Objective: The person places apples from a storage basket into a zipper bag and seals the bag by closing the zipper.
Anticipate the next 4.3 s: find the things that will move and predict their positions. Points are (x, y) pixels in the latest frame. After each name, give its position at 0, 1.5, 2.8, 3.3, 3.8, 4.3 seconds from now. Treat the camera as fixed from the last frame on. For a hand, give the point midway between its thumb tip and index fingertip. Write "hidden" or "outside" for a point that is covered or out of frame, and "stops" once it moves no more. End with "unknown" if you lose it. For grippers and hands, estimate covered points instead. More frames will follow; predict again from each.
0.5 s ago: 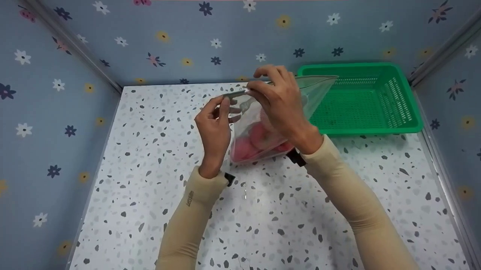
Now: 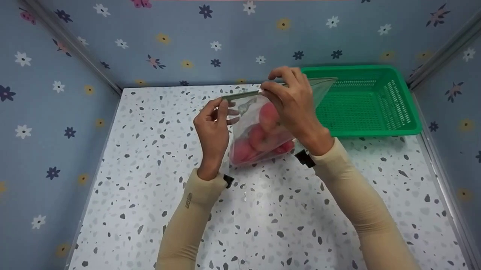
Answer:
clear zipper bag of red apples: (266, 125) (264, 125) (264, 134) (266, 148) (265, 163) (266, 179)
left hand: (224, 98) (211, 99) (210, 106) (216, 122) (217, 142) (223, 163)
right hand: (255, 87) (303, 79) (324, 97) (325, 123) (316, 154) (311, 182)

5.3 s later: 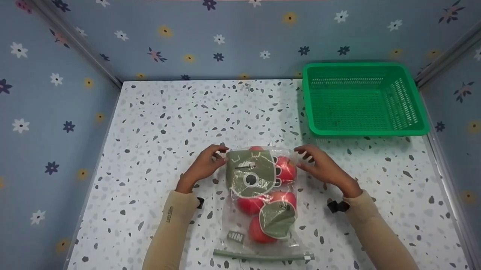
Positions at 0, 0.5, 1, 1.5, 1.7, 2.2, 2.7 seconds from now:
clear zipper bag of red apples: (262, 202) (262, 203) (259, 190) (255, 176) (254, 171) (252, 161) (253, 154)
left hand: (222, 151) (223, 152) (218, 140) (217, 125) (216, 122) (215, 112) (218, 104)
right hand: (290, 156) (289, 152) (286, 140) (284, 124) (282, 118) (281, 108) (284, 102)

